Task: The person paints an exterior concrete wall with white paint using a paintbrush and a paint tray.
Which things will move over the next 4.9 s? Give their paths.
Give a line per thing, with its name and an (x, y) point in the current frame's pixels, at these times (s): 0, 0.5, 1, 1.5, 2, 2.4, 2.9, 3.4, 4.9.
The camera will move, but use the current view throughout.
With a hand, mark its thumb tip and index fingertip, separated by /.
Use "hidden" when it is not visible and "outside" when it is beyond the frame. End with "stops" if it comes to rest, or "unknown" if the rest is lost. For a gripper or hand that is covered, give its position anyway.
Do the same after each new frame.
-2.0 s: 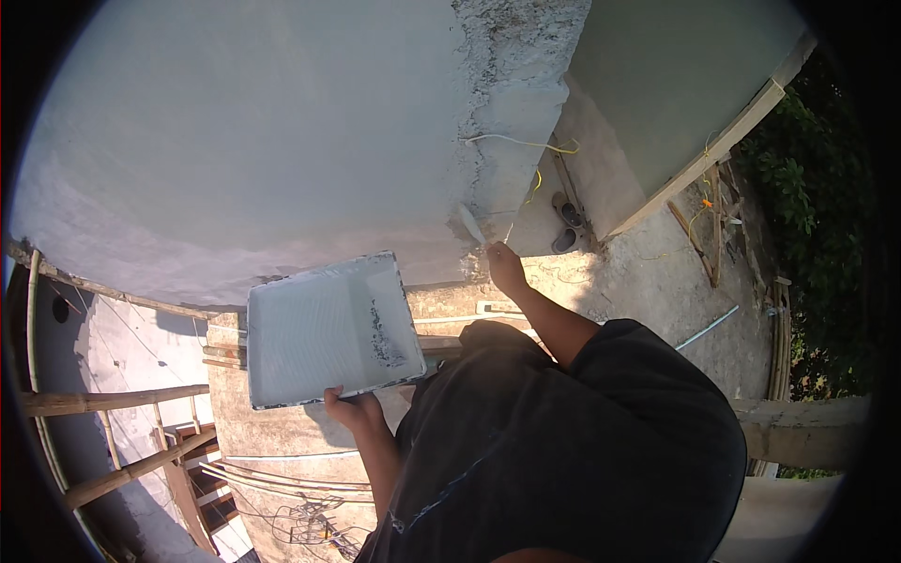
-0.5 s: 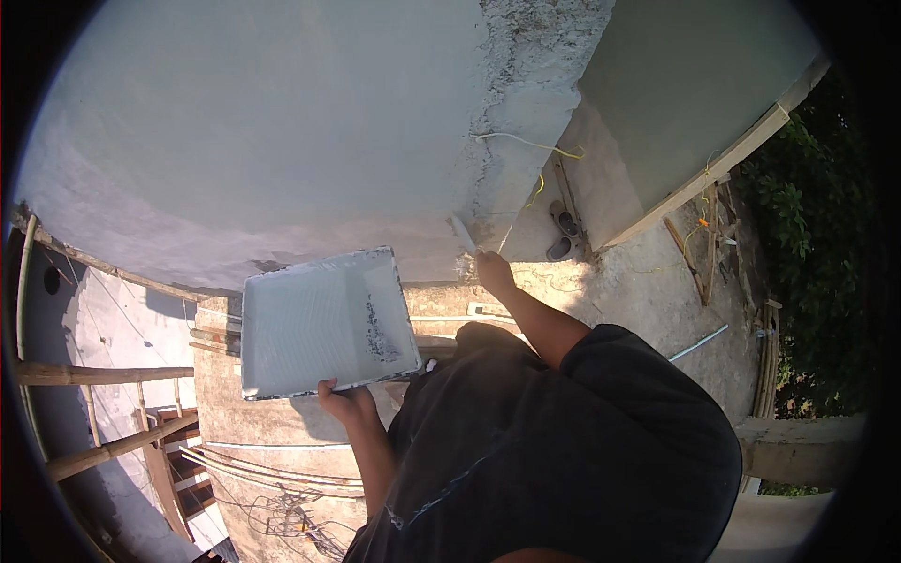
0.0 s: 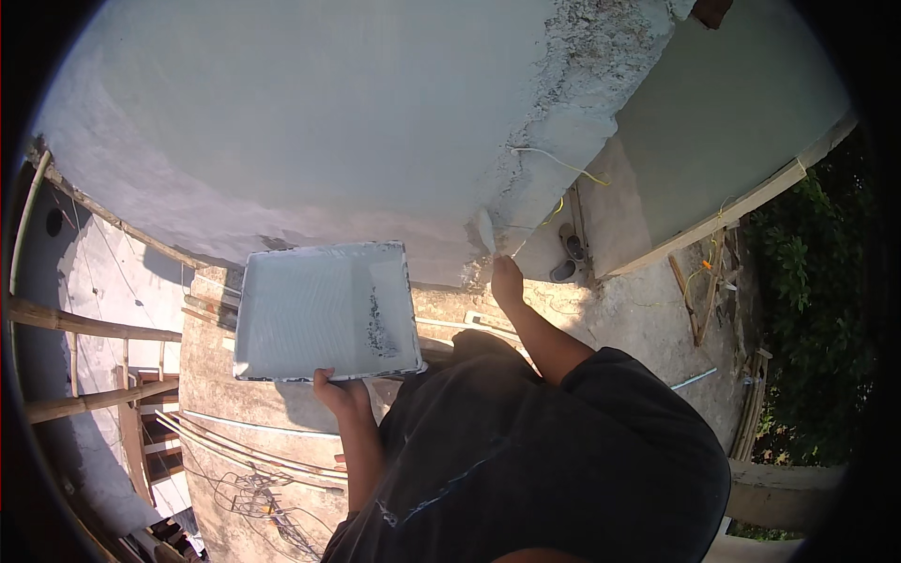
rectangular paint tray: (328, 311) (323, 309) (319, 313) (326, 310) (334, 308) (336, 307) (334, 306) (339, 302) (341, 285)
paint-covered paintbrush: (487, 235) (482, 246) (493, 231) (510, 186) (506, 228) (502, 218) (509, 216) (507, 213) (429, 288)
left hand: (328, 370)/(321, 346) (330, 367)/(322, 345) (328, 369)/(320, 349) (334, 367)/(326, 346) (337, 365)/(330, 343) (340, 364)/(332, 341) (339, 365)/(331, 341) (341, 362)/(334, 336) (353, 368)/(339, 339)
right hand: (496, 255)/(496, 268) (495, 256)/(497, 270) (506, 249)/(504, 265) (527, 219)/(524, 235) (522, 247)/(523, 259) (518, 243)/(518, 255) (522, 240)/(520, 253) (524, 239)/(526, 251) (452, 291)/(461, 292)

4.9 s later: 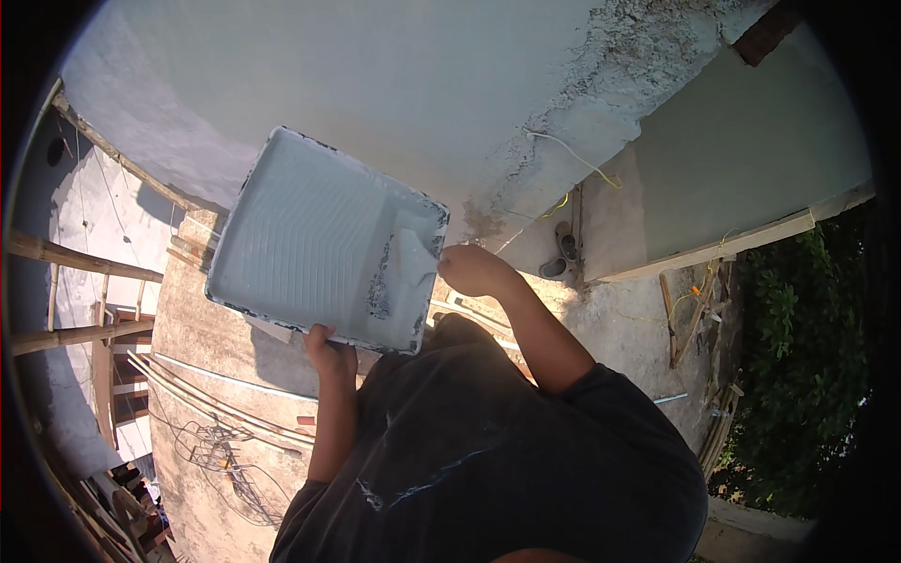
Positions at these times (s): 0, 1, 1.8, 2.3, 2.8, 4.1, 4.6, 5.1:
rectangular paint tray: (329, 242) (317, 234) (313, 262) stops
paint-covered paintbrush: (420, 259) (391, 301) (462, 223) (525, 208) (516, 201) (515, 196) (495, 232) (522, 202)
left hand: (329, 329)/(319, 298) (326, 325)/(316, 296) (309, 326)/(304, 300) stops
right hand: (443, 266)/(451, 269) (416, 303)/(422, 307) (483, 251)/(475, 256) (523, 246)/(532, 240) (522, 241)/(531, 233) (516, 236)/(526, 229) (502, 257)/(509, 255) (521, 238)/(531, 231)

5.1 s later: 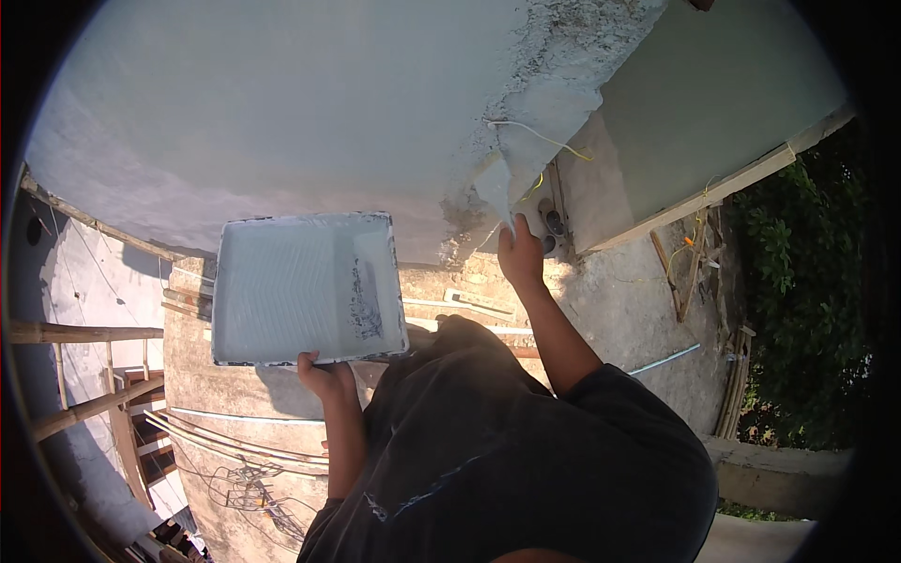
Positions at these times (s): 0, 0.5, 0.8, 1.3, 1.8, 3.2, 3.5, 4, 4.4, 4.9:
rectangular paint tray: (307, 289) (332, 279) (363, 275) (397, 287) (400, 283) (363, 274) (364, 281) (371, 291) (375, 291) (372, 302)
paint-covered paintbrush: (497, 191) (476, 228) (489, 245) (508, 282) (501, 302) (447, 320) (465, 279) (476, 271) (470, 272) (465, 283)
left hand: (313, 352)/(307, 329) (332, 342)/(326, 319) (359, 341)/(353, 316) (390, 365)/(380, 338) (392, 369)/(387, 344) (370, 356)/(354, 330) (369, 357)/(358, 331) (369, 352)/(360, 330) (371, 352)/(361, 328) (366, 361)/(354, 336)
right hand: (503, 228)/(511, 219) (491, 258)/(496, 251) (510, 279)/(512, 270) (536, 303)/(526, 284) (525, 318)/(515, 298) (480, 330)/(466, 318) (497, 310)/(485, 287) (510, 307)/(507, 281) (503, 307)/(503, 291) (498, 307)/(493, 313)

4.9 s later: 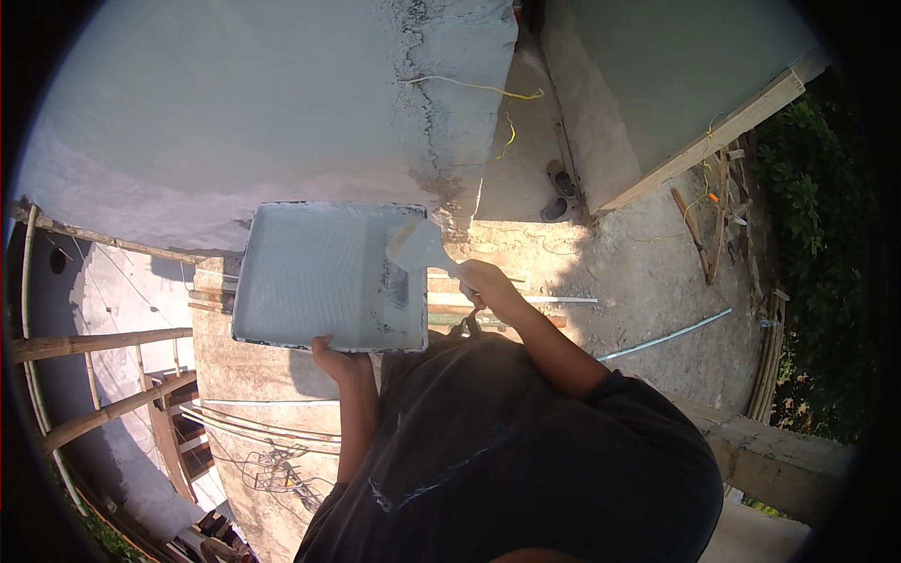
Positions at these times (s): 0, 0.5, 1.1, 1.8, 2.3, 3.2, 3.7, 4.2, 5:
rectangular paint tray: (334, 277) (314, 294) (287, 311) (288, 301) stops
paint-covered paintbrush: (427, 251) (439, 236) (431, 198) (432, 204) (433, 202) (427, 197) (433, 194) (431, 193) (438, 211)
left hand: (327, 334)/(323, 311) (312, 349)/(309, 328) (288, 372)/(287, 351) (284, 360)/(285, 340) stops
right hand: (463, 272)/(461, 279) (460, 259)/(452, 267) (437, 210)/(437, 226) (439, 220)/(441, 236) (438, 214)/(442, 233) (437, 210)/(440, 229) (441, 212)/(443, 230) (439, 209)/(441, 227) (440, 221)/(443, 235)

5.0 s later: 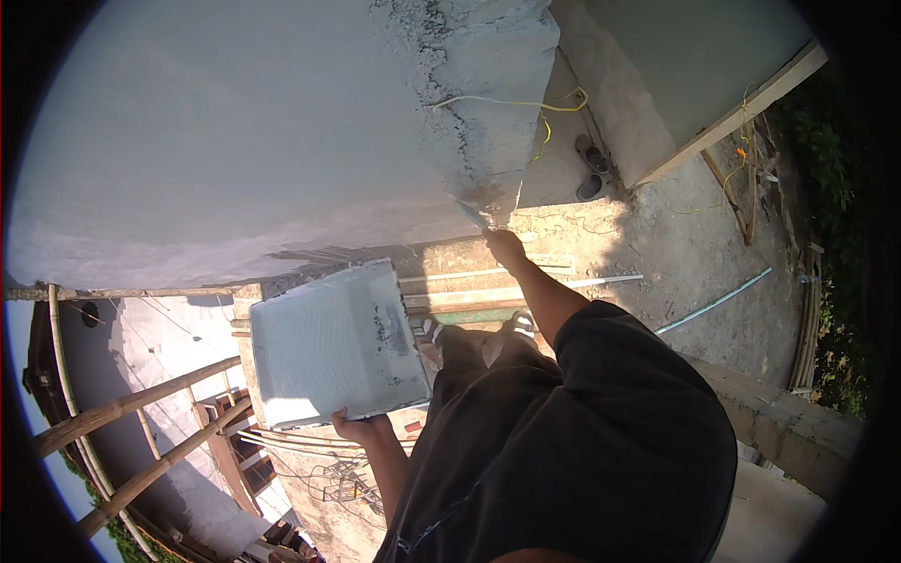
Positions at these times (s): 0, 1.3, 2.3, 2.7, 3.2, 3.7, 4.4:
paint-covered paintbrush: (477, 220) (487, 216) (483, 205) stops
right hand: (481, 231)/(486, 244) (489, 227)/(499, 235) (496, 223)/(499, 238) (497, 215)/(502, 229) (505, 219)/(512, 231) (501, 217)/(505, 234) (496, 222)/(500, 241)

